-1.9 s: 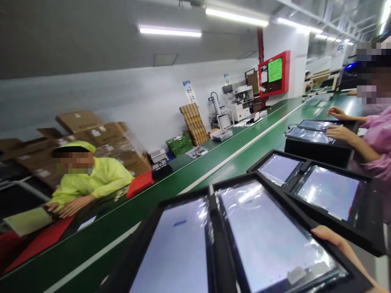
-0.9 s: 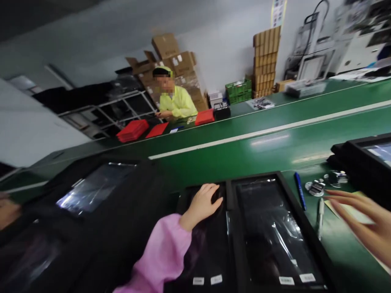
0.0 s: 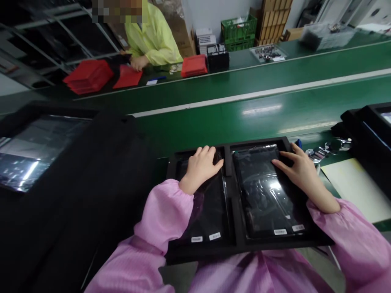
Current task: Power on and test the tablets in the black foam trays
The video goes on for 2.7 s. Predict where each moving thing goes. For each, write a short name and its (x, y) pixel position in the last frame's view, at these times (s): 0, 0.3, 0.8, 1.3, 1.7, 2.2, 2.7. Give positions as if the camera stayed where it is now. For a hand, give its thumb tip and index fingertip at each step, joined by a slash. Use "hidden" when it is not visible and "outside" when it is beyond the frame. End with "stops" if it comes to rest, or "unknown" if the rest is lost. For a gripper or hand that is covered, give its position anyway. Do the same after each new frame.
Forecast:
left hand: (218, 159)/(214, 155) (192, 155)/(188, 162) (190, 169)/(189, 162) (186, 221)/(189, 204) (204, 216)/(208, 206) (180, 219)/(181, 208) (193, 251)/(200, 233)
right hand: (269, 157)/(274, 151) (269, 145)/(269, 146) (278, 147)/(270, 146) (271, 213)/(256, 199) (279, 205)/(270, 191) (281, 197)/(271, 190) (282, 225)/(267, 218)

